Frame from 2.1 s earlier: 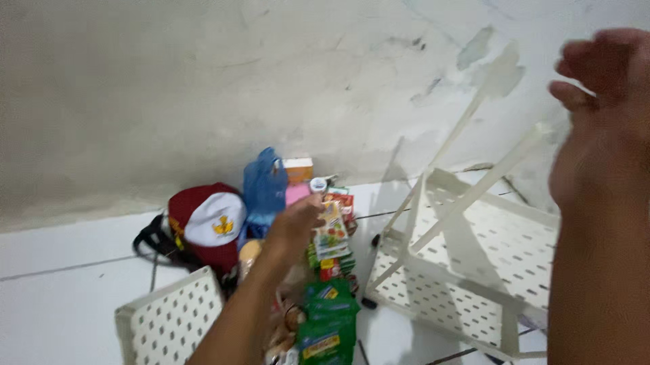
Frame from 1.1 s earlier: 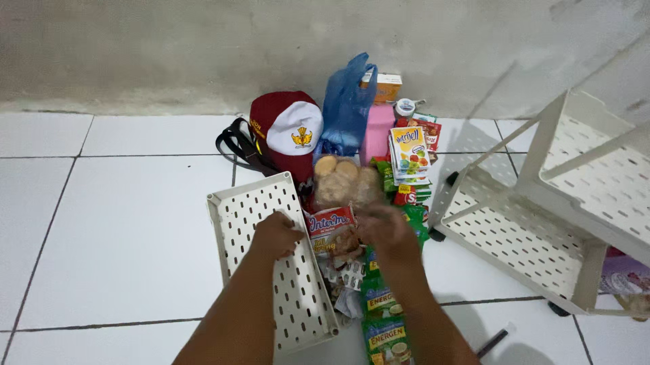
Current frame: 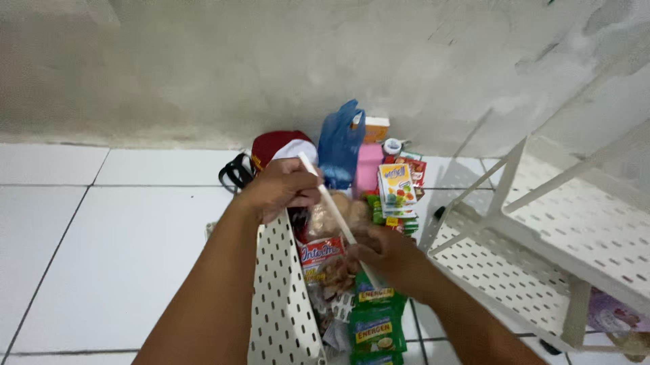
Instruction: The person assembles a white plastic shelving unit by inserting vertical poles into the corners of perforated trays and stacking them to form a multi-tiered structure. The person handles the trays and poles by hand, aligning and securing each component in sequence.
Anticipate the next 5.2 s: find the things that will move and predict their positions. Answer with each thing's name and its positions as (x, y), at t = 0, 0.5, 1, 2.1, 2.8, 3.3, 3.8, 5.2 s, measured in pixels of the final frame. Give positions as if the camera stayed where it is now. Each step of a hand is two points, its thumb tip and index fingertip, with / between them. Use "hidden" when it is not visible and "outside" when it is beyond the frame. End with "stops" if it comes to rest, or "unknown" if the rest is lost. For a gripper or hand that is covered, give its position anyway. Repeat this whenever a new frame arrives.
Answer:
white plastic pole: (340, 220) (513, 239) outside outside outside outside outside outside
white wheeled shelving unit: (548, 243) (548, 243) (548, 243) (506, 229) (507, 225) (509, 224) (508, 228) (534, 245)
left hand: (319, 178)/(319, 177) (449, 151)/(447, 147) outside outside outside outside outside outside
right hand: (354, 251)/(351, 243) (525, 280)/(507, 283) outside outside outside outside outside outside

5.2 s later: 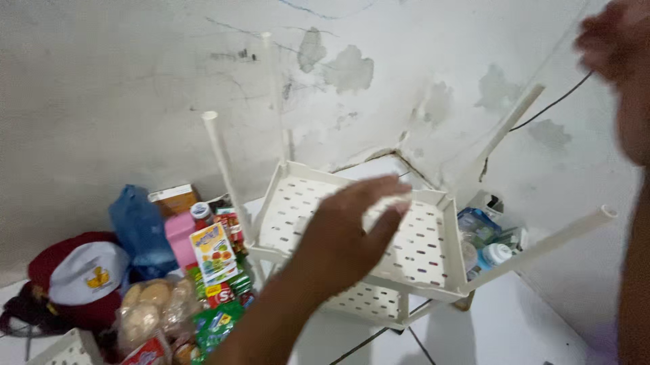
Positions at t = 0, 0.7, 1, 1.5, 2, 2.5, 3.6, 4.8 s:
white perforated tray: (59, 355) (59, 355) (59, 355) outside outside outside outside (438, 85)
left hand: (405, 207)/(407, 187) outside/(10, 225) outside outside outside outside outside outside
right hand: (620, 54)/(590, 44) (327, 197)/(313, 173) (178, 301)/(176, 304) outside outside (141, 317)/(144, 300) (234, 323)/(198, 207) (551, 174)/(612, 92)

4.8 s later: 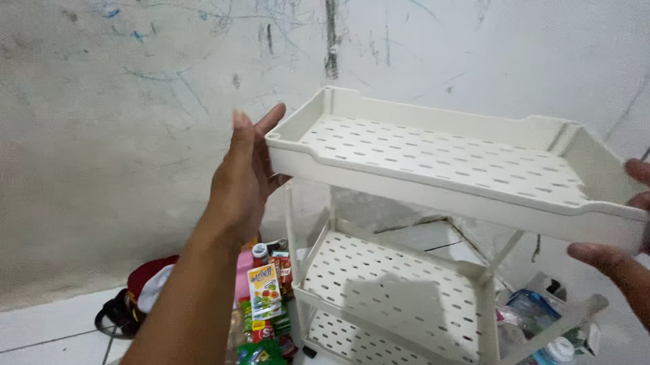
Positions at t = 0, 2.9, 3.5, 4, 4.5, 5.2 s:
white perforated tray: (447, 164) (406, 176) (406, 180) (456, 173) (438, 170) (430, 162)
white wheeled shelving unit: (394, 299) (394, 299) (394, 299) (394, 299) (391, 289) (376, 262)
left hand: (240, 117)/(281, 110) (309, 196)/(291, 135) (306, 194)/(292, 139) (308, 196)/(289, 135) (309, 190)/(287, 144) (472, 265)/(498, 279)

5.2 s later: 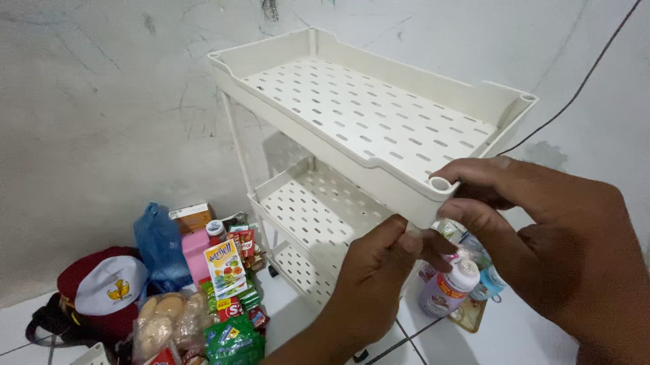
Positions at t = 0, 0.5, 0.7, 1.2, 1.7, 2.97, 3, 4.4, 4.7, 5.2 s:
white plastic pole: hidden hidden hidden hidden hidden (479, 234) (474, 239) (419, 228) (415, 240) (336, 216)
white perforated tray: (371, 117) (368, 115) (366, 116) (370, 117) (367, 118) (379, 126) (377, 126) (368, 92) (367, 96) (364, 98)
white wheeled shelving unit: (330, 228) (321, 216) (318, 215) (316, 216) (315, 215) (371, 273) (368, 274) (357, 273) (359, 275) (355, 260)
left hand: (416, 229)/(442, 239) (415, 241)/(421, 246) (412, 240)/(424, 243) (412, 247)/(421, 245) (421, 245)/(424, 253) (357, 259)/(307, 149) (349, 256)/(301, 143) (394, 181)/(449, 133) (401, 197)/(451, 158) (414, 220)/(392, 181)
right hand: (448, 210)/(450, 176) (450, 207)/(452, 171) (453, 200)/(449, 173) (459, 209)/(456, 176) (463, 211)/(460, 183) (517, 175)/(496, 163) (511, 179)/(494, 164) (417, 206)/(395, 203) (419, 211)/(403, 213) (442, 184)/(420, 194)

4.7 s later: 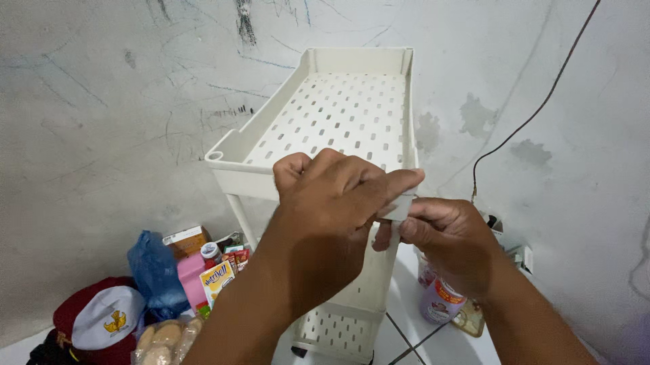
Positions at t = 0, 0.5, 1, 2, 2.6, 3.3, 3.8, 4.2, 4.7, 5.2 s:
white plastic pole: (392, 253) (307, 235) (219, 215) stops
white perforated tray: (335, 127) (331, 130) (351, 147) (347, 135) (377, 125) (372, 130) (358, 132) (365, 129) (338, 130) (335, 138)
white wheeled shelving unit: (350, 289) (345, 275) (365, 266) (345, 269) (384, 282) (383, 283) (377, 281) (384, 281) (362, 279) (356, 275)
left hand: (375, 215)/(413, 178) (385, 237)/(362, 202) (320, 246)/(314, 225) (214, 173)/(186, 126) (467, 186)/(547, 130) (465, 210)/(534, 154) (466, 224)/(526, 171) (427, 210)/(429, 147) (401, 211)/(417, 147) (348, 195)/(365, 180)
right hand: (400, 224)/(388, 227) (420, 197)/(403, 206) (466, 158)/(474, 141) (485, 222)/(464, 220) (506, 205)/(467, 234) (494, 217)/(459, 239) (491, 220)/(460, 240) (637, 1)/(573, 23) (444, 43)/(419, 39) (441, 64)/(415, 57)

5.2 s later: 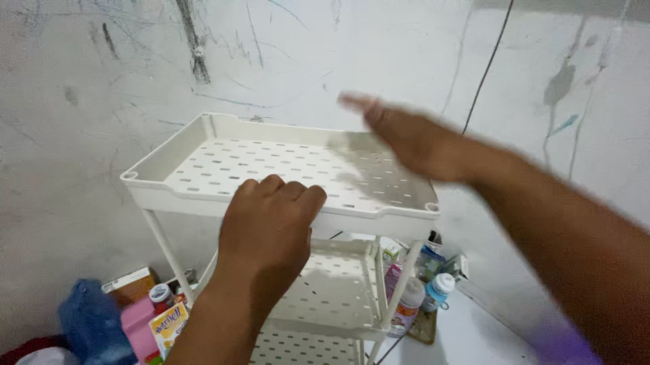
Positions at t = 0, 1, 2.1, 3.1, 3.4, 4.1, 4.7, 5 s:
white perforated tray: (284, 172) (304, 169) (291, 180) (214, 177) (177, 183) (205, 180) (238, 177) (211, 176)
white wheeled shelving unit: (310, 294) (322, 286) (267, 282) stops
left hand: (298, 222)/(312, 208) (311, 215)/(330, 191) (235, 202)/(147, 194) (154, 200)/(148, 173) (126, 185)/(135, 162) (165, 191)/(157, 168) (181, 206)/(189, 182) (160, 207)/(159, 172)
right hand: (367, 112)/(348, 101) (351, 89)/(348, 82) (90, 87)/(98, 118) outside (178, 61)/(182, 76) (141, 42)/(146, 59) (2, 128)/(28, 156) (51, 5)/(46, 46)

